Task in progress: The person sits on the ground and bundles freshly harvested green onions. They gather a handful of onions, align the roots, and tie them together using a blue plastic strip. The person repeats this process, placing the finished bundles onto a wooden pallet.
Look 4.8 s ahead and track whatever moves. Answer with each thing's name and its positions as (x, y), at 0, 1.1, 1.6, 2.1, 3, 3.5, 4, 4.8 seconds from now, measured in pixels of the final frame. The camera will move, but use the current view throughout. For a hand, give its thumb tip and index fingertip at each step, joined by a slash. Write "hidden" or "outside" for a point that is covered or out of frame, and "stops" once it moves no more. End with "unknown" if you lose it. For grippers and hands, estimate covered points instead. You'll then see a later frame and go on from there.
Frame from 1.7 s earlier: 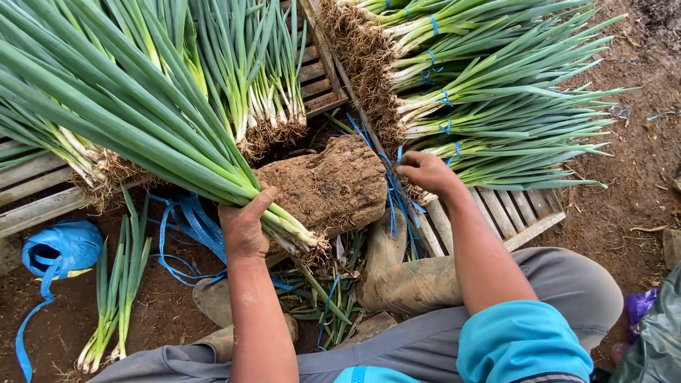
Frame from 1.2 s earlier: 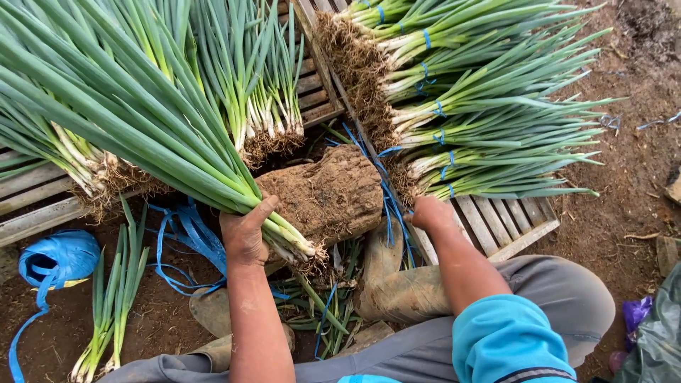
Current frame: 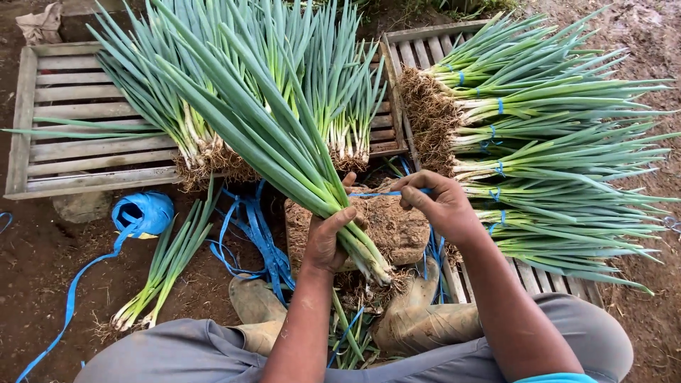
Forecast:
bunch of green onions: (287, 157) (328, 160) (353, 172) (370, 188) (398, 189) (415, 198) (416, 197) (366, 181)
short blue plastic strip: (378, 194) (383, 211) (384, 231) (349, 223) (382, 235) (402, 253) (402, 251) (369, 225)
left hand: (355, 208)/(346, 190) (375, 221)/(351, 205) (376, 233)/(342, 222) (369, 236)/(354, 233) (382, 221)/(403, 231) (397, 227)/(420, 239) (394, 228)/(417, 237) (346, 213)/(369, 213)
right hand: (405, 190)/(404, 197) (406, 195)/(406, 204) (367, 238)/(371, 242) (331, 227)/(335, 231) (405, 200)/(396, 199) (397, 201)/(391, 200) (413, 242)/(408, 237) (375, 216)/(372, 210)

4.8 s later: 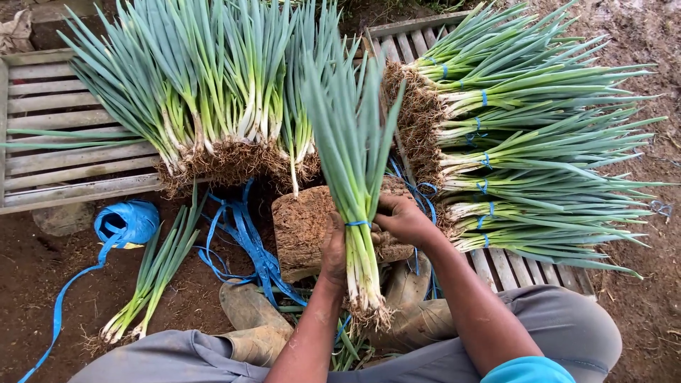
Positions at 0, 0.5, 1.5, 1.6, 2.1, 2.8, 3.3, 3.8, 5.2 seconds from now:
bunch of green onions: (352, 179) (340, 182) (349, 193) (348, 194) (351, 192) (351, 198) (349, 193) (354, 191) (356, 187)
left hand: (334, 212)/(357, 212) (334, 219)/(345, 214) (339, 223)/(344, 232) (338, 227)/(339, 233) (344, 227)/(339, 222) (334, 239)/(340, 234) (334, 230)/(332, 230) (325, 228)/(324, 230) (339, 222)/(338, 224)
right hand: (363, 214)/(360, 208) (363, 214)/(363, 228) (360, 233)/(355, 232) (364, 231)/(360, 234) (360, 225)/(357, 229) (363, 238)/(354, 235) (361, 237)/(358, 234) (362, 233)/(356, 230) (353, 226)/(359, 231)

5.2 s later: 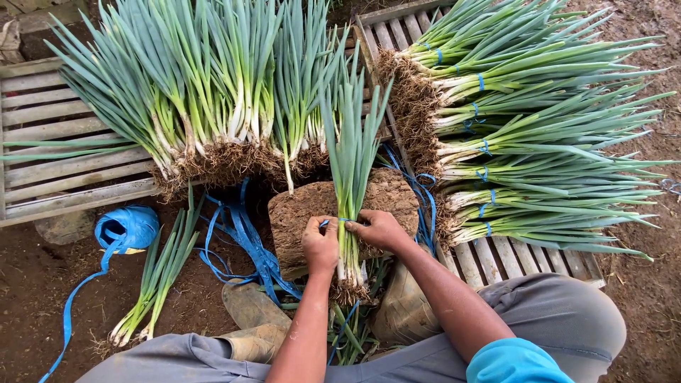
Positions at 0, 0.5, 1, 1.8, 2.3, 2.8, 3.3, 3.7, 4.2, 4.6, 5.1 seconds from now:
left hand: (334, 219)/(333, 222) (341, 221)/(337, 221) (342, 219)/(338, 221) (322, 212)/(322, 219) (334, 219)/(332, 224) (339, 217)/(336, 219) (346, 221)/(346, 221) (345, 223)/(348, 223) (342, 222)/(343, 219) stops
right hand: (348, 223)/(355, 228) (340, 230)/(350, 229) (351, 225)/(355, 228) (351, 229)/(356, 222) (345, 230)/(347, 228) (348, 215)/(350, 221) (341, 219)/(347, 223) (339, 215)/(344, 224) (347, 218)/(344, 214) (348, 217)/(348, 214) (350, 217)/(349, 216)

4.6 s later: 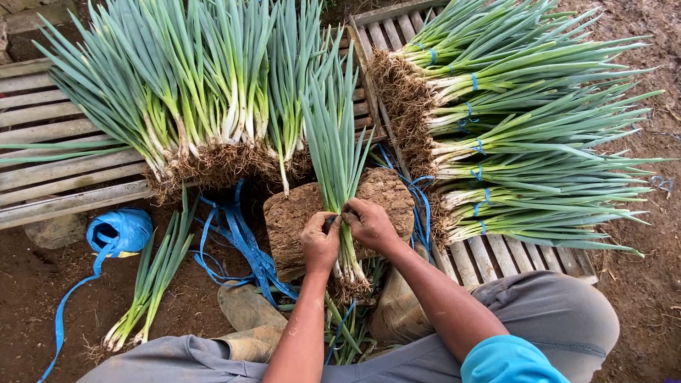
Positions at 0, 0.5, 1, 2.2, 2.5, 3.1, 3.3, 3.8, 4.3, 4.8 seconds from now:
left hand: (342, 218)/(339, 216) (341, 217)/(338, 221) (341, 218)/(337, 221) (338, 221)/(343, 228) (342, 220)/(341, 218) (343, 219)/(338, 225) (338, 215)/(332, 220) (328, 216)/(328, 223) stops
right hand: (345, 215)/(344, 213) (347, 216)/(346, 215) (352, 217)/(348, 218) (345, 218)/(344, 212) (353, 219)/(347, 217) (343, 211)/(343, 210) (347, 207)/(345, 209) (355, 206)/(353, 208) (349, 206)/(349, 208) (349, 206)/(348, 209)

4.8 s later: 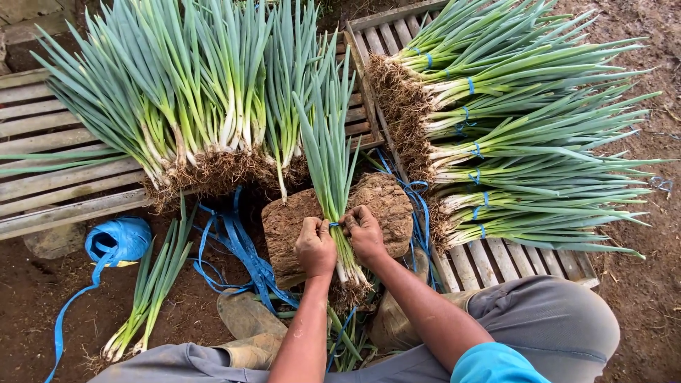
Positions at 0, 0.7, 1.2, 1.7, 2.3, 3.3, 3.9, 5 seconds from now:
short blue plastic strip: (334, 224) (332, 225) hidden hidden (322, 224) (316, 224) hidden hidden
left hand: (325, 220)/(322, 229) (324, 229)/(321, 231) (332, 219)/(332, 221) (333, 228)/(335, 227) (317, 229)/(317, 228) (314, 231)/(312, 232) (316, 230)/(317, 234) (324, 227)/(323, 227)
right hand: (348, 214)/(347, 216) (342, 220)/(342, 222) (332, 234)/(335, 233) (339, 220)/(337, 223) (323, 230)/(320, 221) (318, 230)/(319, 228) (323, 231)/(325, 233) (327, 226)/(325, 223)

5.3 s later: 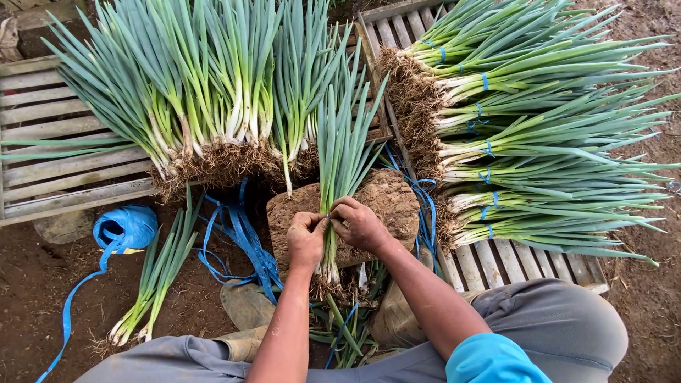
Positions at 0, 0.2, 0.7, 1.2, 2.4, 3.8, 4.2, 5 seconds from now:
bunch of green onions: (336, 181) (336, 181) (337, 181) (337, 182) (350, 180) (557, 79) (550, 113) (545, 116)
short blue plastic strip: hidden hidden hidden hidden (347, 213) (485, 112) (503, 118) (500, 119)
left hand: (330, 220)/(328, 219) (330, 221)/(329, 219) (331, 221)/(329, 219) (329, 220)/(328, 221) (305, 199)/(323, 201) (377, 153)/(365, 156) (287, 219)/(299, 200) (286, 221)/(291, 209)
right hand: (332, 221)/(333, 218) (334, 220)/(332, 217) (332, 219)/(332, 217) (334, 218)/(334, 217) (337, 217)/(351, 211) (511, 94)/(514, 104) (524, 117)/(525, 131) (493, 119)/(521, 126)

